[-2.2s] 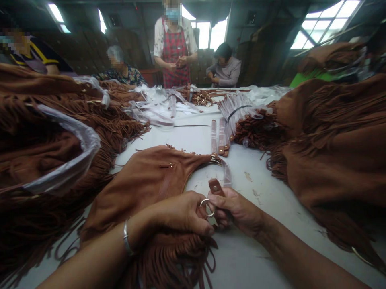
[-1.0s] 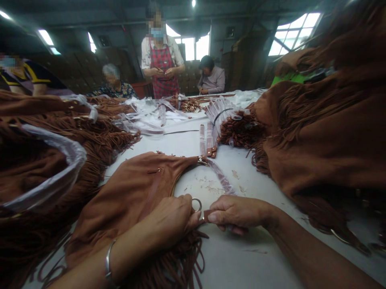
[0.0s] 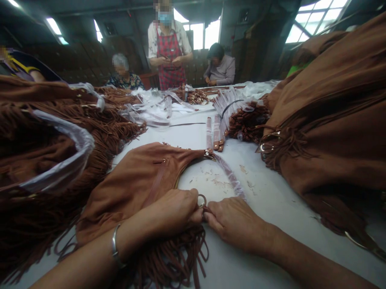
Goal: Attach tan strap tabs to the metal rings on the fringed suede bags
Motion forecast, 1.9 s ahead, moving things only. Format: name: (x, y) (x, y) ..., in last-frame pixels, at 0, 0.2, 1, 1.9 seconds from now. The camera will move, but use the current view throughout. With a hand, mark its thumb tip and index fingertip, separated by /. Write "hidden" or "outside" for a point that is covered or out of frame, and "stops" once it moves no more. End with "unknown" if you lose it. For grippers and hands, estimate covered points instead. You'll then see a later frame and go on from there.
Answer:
plastic-wrapped tan strap: (235, 183) (234, 182) (231, 181) (227, 180)
left hand: (204, 210)/(193, 208) (202, 210)/(192, 208) (196, 216)/(194, 213) (200, 247)/(195, 241)
right hand: (207, 213)/(213, 220) (205, 213)/(212, 221) (207, 208)/(216, 221) (214, 229)/(220, 230)

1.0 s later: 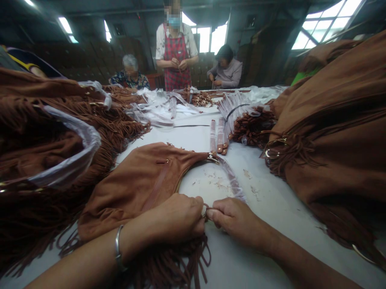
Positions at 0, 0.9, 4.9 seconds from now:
left hand: (199, 219)/(197, 216) (203, 251)/(198, 245) (193, 149)/(192, 149)
right hand: (211, 211)/(219, 226) (218, 234)/(223, 235) (246, 169)/(242, 174)

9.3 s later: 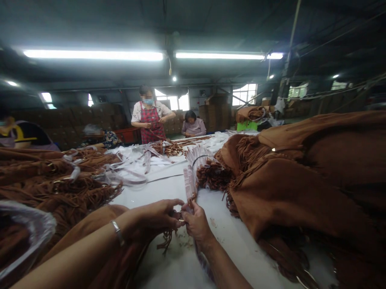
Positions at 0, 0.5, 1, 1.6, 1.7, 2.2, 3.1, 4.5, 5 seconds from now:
brown fringed suede bag: (100, 249) (70, 281) (69, 286) (65, 288) outside outside outside outside outside
plastic-wrapped tan strap: (200, 253) (196, 249) (191, 247) (185, 258) (187, 257) (194, 248) (185, 251) (182, 242) (181, 238)
left hand: (181, 225)/(184, 211) (172, 225)/(174, 212) (168, 228)/(169, 221) (168, 229)/(172, 213) (169, 233)/(172, 222) (171, 244)/(168, 237) (171, 245)/(169, 240) (172, 239)/(166, 235) (170, 238)/(165, 238)
right hand: (182, 211)/(184, 208) (174, 217)/(178, 211) (180, 205)/(174, 217) (171, 213)/(174, 221) (169, 214)/(175, 226) (178, 208)/(175, 230) (171, 251)/(180, 260) (174, 237)/(181, 250) (176, 236)/(183, 247)

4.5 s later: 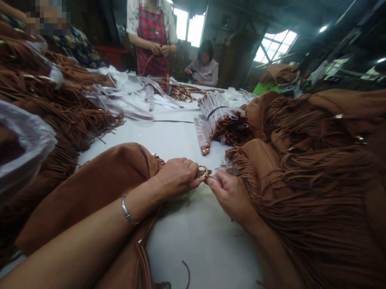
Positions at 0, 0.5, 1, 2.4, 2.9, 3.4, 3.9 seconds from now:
brown fringed suede bag: (96, 209) (102, 203) (107, 199) (99, 205) (100, 204) stops
plastic-wrapped tan strap: (218, 182) (215, 179) (215, 184) (213, 189) (214, 197) (217, 188) (216, 188)
left hand: (204, 178)/(194, 174) (203, 177)/(194, 175) (202, 179)/(197, 172) (207, 194)/(199, 189) unknown
right hand: (210, 177)/(217, 189) (209, 177)/(216, 186) (210, 181)/(217, 191) (208, 176)/(209, 178) (208, 192)/(213, 201) (208, 184)/(220, 194) (205, 179)/(214, 191)

